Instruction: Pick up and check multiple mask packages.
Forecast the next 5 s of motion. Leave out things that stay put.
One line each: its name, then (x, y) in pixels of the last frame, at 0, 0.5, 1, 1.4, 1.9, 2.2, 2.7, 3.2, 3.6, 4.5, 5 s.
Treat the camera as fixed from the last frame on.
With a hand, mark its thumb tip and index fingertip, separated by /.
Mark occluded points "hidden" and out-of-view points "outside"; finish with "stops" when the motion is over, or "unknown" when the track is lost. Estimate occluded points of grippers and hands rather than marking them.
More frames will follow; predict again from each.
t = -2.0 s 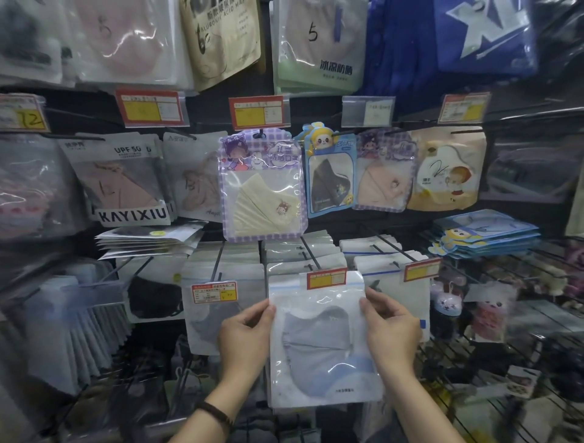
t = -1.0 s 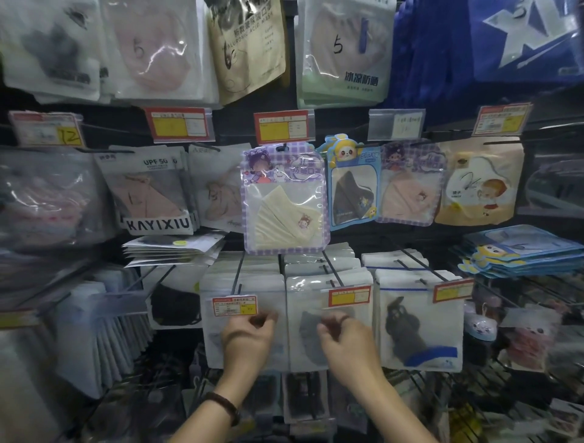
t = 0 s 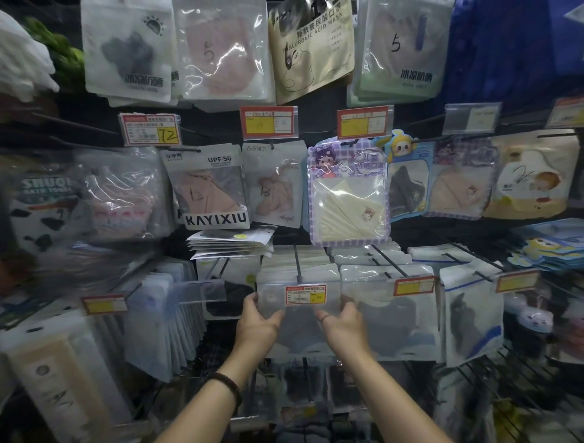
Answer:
white pouch with gray mask and blue arc: (298, 316) (295, 323) (298, 335) (303, 347) (309, 380) (333, 396) (378, 392) (421, 342) (424, 344) (401, 313) (400, 311)
left hand: (283, 308)/(261, 292) (265, 298)/(259, 299) (265, 303)/(265, 292) (260, 314)/(259, 292) (261, 346)/(251, 314) (283, 359)/(274, 328) (324, 348)/(314, 321) (359, 309)/(352, 283) (358, 312)/(349, 288) (349, 295)/(335, 283) (348, 298)/(337, 285)
right hand: (313, 304)/(338, 297) (321, 309)/(338, 303) (334, 302)/(335, 300) (347, 305)/(344, 305) (356, 327)/(354, 324) (378, 346)/(377, 341) (423, 344)/(422, 338) (459, 301)/(461, 291) (448, 299)/(449, 290) (414, 300)/(427, 275) (414, 307)/(430, 281)

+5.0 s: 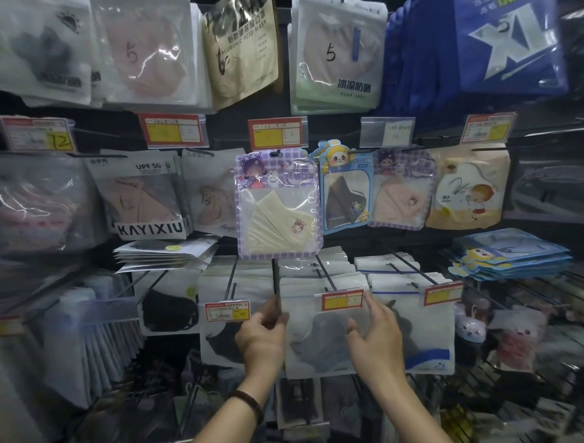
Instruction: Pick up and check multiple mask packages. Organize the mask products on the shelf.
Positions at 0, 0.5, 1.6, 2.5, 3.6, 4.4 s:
white pouch with gray mask and blue arc: (324, 327) (333, 317) stops
blue cartoon mask pack marked 9: (513, 244) (513, 244) (513, 244) (502, 245) (490, 246) (469, 237)
left hand: (285, 312)/(276, 298) (223, 323)/(195, 308) (300, 230)/(293, 248) (515, 260)/(501, 256) (515, 249)/(522, 237) (476, 224)/(476, 194)
right hand: (348, 320)/(367, 294) (251, 335)/(269, 316) (305, 249)/(307, 250) (566, 257)/(559, 250) (567, 236)/(563, 240) (542, 236)/(523, 235)

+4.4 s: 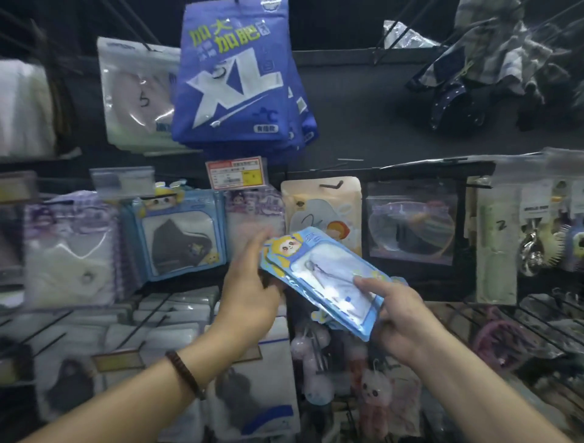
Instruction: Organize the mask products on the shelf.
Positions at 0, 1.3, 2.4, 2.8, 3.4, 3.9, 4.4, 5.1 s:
blue cartoon mask pack marked 9: (328, 279) (143, 290) (147, 248) (152, 250) (162, 252) (157, 246) (160, 238) (160, 238)
blue cartoon pack with navy mask: hidden (319, 302) (319, 302) (319, 302) (319, 302) (319, 302) (319, 302) (380, 298)
left hand: (278, 272)/(277, 239) (105, 243)/(121, 246) (102, 198)/(120, 201) (110, 202)/(124, 207) (114, 207)/(113, 214) (127, 233)/(115, 216) (245, 306)/(240, 300) (365, 330)/(371, 305)
right hand: (350, 285)/(345, 282) (181, 247)/(189, 240) (182, 198)/(181, 193) (188, 200)/(185, 202) (194, 206)/(193, 208) (195, 207)/(196, 213) (278, 279)/(276, 291) (436, 322)/(428, 319)

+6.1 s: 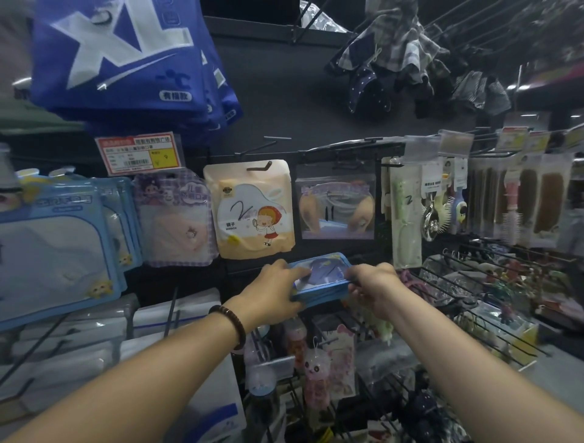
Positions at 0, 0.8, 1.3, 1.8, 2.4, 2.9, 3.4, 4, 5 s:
blue cartoon pack with navy mask: (319, 276) (290, 290) (145, 353) (31, 375) (3, 362) (11, 323) (0, 262) (31, 258) (44, 250)
left hand: (303, 302)/(310, 272) (231, 287)/(222, 258) (89, 303)/(98, 306) outside outside outside outside outside outside
right hand: (348, 278)/(352, 280) (319, 295)/(314, 287) (215, 339)/(229, 331) (103, 301)/(115, 273) (74, 288)/(85, 269) (68, 250)/(84, 243) (52, 189)/(56, 187) (54, 183)/(58, 189) (79, 195)/(98, 194)

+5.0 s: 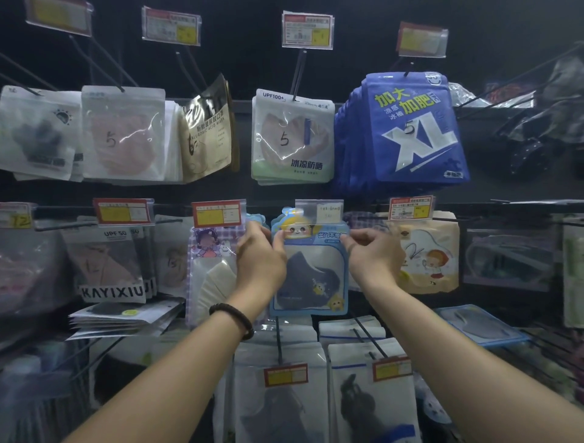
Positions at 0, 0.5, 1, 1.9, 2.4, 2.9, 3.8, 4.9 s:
blue cartoon pack with gray mask: (479, 325) (485, 327) (490, 329) (492, 321) (486, 318) (485, 325) (508, 325) (376, 332)
left hand: (279, 228)/(269, 237) (374, 303)/(365, 294) (474, 350)/(469, 334) (472, 330)/(482, 318) (470, 313)/(467, 300) (479, 328)/(453, 320) (481, 333)/(472, 319) (334, 283)/(342, 281)
right hand: (348, 231)/(351, 231) (416, 295)/(414, 299) (540, 357)/(529, 348) (517, 319)/(524, 327) (520, 330)/(520, 330) (527, 329)/(525, 325) (537, 334)/(541, 335) (402, 280)/(408, 268)

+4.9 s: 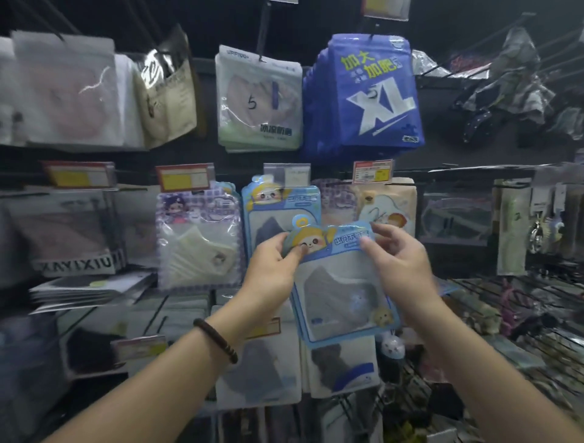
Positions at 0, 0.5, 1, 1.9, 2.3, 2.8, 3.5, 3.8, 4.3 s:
blue cartoon pack with gray mask: (340, 283) (308, 274) (295, 256) (288, 231) stops
left hand: (303, 242)/(310, 240) (274, 228)/(279, 227) (260, 208)/(264, 211) (255, 184)/(258, 194) (254, 190)/(248, 194) (298, 248)/(294, 238) (422, 298)/(426, 283) (421, 308)/(431, 290) (408, 286)/(418, 277)
right hand: (363, 237)/(369, 226) (330, 226)/(325, 224) (316, 209)/(314, 208) (308, 186)/(307, 188) (310, 192)/(314, 194) (338, 242)/(341, 239) (474, 301)/(465, 301) (458, 292)/(451, 289) (453, 290)/(451, 287)

